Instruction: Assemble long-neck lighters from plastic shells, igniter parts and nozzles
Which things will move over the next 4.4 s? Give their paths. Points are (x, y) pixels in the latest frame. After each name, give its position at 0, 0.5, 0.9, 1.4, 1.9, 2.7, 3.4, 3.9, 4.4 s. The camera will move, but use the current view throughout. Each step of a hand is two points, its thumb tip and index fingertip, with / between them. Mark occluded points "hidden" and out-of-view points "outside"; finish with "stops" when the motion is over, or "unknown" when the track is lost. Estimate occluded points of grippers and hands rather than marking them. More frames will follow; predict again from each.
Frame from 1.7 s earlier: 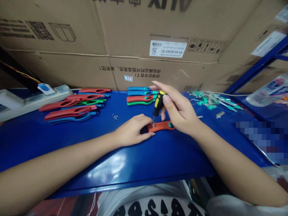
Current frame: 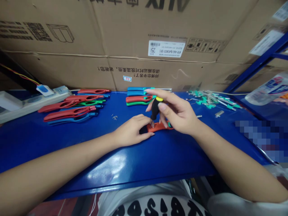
black and yellow screwdriver: (155, 109) (161, 109) (159, 109) (157, 112) (156, 115) (159, 110) (154, 113) (189, 86) (195, 92)
orange long-neck lighter: (163, 126) (163, 126) (163, 126) (161, 127) (163, 126) (165, 128) (159, 127) (161, 120) (145, 108)
left hand: (154, 135)/(153, 129) (154, 134)/(153, 129) (154, 135)/(153, 129) (153, 134)/(154, 128) (153, 134)/(155, 127) (153, 134)/(153, 129) (153, 133)/(152, 128) (144, 126)/(148, 121) (130, 112)/(132, 109)
right hand: (160, 106)/(147, 92) (155, 111)/(149, 98) (161, 107)/(150, 95) (156, 114)/(147, 104) (158, 112)/(146, 104) (155, 108)/(152, 103) (151, 114)/(144, 102) (178, 84)/(184, 82) (189, 92)/(189, 94)

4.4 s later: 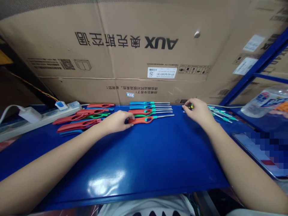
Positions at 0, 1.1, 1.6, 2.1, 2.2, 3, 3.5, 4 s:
black and yellow screwdriver: (189, 106) hidden hidden hidden hidden (184, 117) stops
red lighter shell half: (94, 111) hidden (97, 110) (96, 109) (97, 108) (152, 137) (152, 133) (156, 133)
left hand: (132, 124)/(134, 122) (116, 111)/(114, 110) (102, 113)/(98, 115) (98, 110)/(99, 112) (100, 108)/(100, 110) (150, 143)/(154, 134) (146, 135)/(150, 126) (144, 135)/(149, 125)
right hand: (184, 106)/(185, 107) (172, 115)/(169, 116) (172, 114)/(167, 113) (170, 115)/(166, 114) (170, 115)/(166, 114) (163, 142)/(162, 142) (163, 137)/(166, 135) (167, 126)/(170, 130)

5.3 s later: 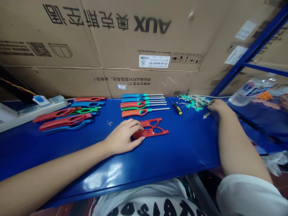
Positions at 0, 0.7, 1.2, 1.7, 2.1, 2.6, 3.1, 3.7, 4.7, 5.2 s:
red lighter shell half: (151, 133) (151, 133) (151, 133) (150, 133) (150, 133) (148, 133) (145, 132) stops
metal nozzle tube with wires: hidden (205, 97) (195, 100) (199, 97) (192, 97) (182, 96) (167, 112) (162, 123) (165, 131) (164, 131)
left hand: (143, 138)/(144, 132) (143, 135)/(143, 132) (143, 136)/(143, 132) (141, 135)/(144, 131) (141, 135)/(143, 132) (141, 136)/(141, 133) (143, 136)/(141, 129) (139, 127)/(136, 129) (142, 131)/(145, 126) (142, 132)/(146, 129)
right hand: (203, 102)/(205, 100) (206, 97)/(207, 97) (197, 105)/(197, 104) (200, 102)/(200, 101) unknown

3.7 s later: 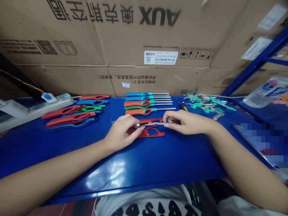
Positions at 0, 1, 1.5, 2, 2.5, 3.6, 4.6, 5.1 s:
metal nozzle tube with wires: (167, 124) (170, 132) (169, 133) (169, 133) (170, 132) (170, 132) stops
left hand: (143, 128)/(139, 129) (145, 131)/(149, 127) (146, 133)/(149, 130) (146, 134)/(149, 131) (143, 132)/(150, 129) (145, 135)/(148, 132) (147, 137)/(148, 133) (146, 137)/(147, 133)
right hand: (166, 126)/(166, 126) (169, 134)/(168, 135) (169, 134)/(169, 135) (172, 133)/(172, 137) (172, 131)/(174, 135) (173, 131)/(174, 135) (156, 131)/(156, 131) (154, 129)/(155, 132)

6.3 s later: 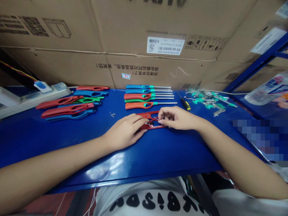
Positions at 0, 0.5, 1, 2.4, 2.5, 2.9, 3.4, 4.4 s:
metal nozzle tube with wires: (169, 125) (169, 125) (169, 125) (176, 124) stops
left hand: (146, 129)/(149, 123) (145, 131)/(153, 128) (145, 131)/(151, 128) (146, 130)/(152, 129) (146, 130)/(152, 129) (147, 130)/(152, 127) (146, 130)/(151, 125) (146, 129)/(152, 122)
right hand: (159, 123)/(161, 121) (160, 126)/(159, 127) (159, 126)/(162, 127) (199, 103)/(196, 100) (199, 103)/(197, 100) (201, 100)/(200, 99) (204, 101)/(197, 98) (199, 103)/(197, 102)

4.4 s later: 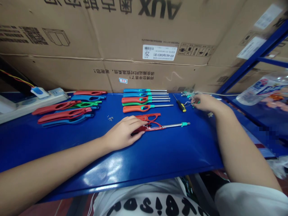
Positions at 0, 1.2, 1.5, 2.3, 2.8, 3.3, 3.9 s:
teal plastic trigger piece: (195, 101) (168, 117) (169, 116) (167, 116) (165, 118) (157, 124) (151, 126)
left hand: (144, 131)/(150, 125) (143, 131)/(146, 127) (143, 130)/(146, 126) (144, 131)/(148, 124) (146, 130)/(150, 126) (146, 130)/(150, 130) (147, 131)/(148, 132)
right hand: (194, 105)/(192, 104) (171, 117)/(169, 117) (171, 116)/(167, 116) (167, 114)/(168, 114) (168, 120)/(169, 121) (164, 124)/(163, 126) (157, 126)/(156, 127)

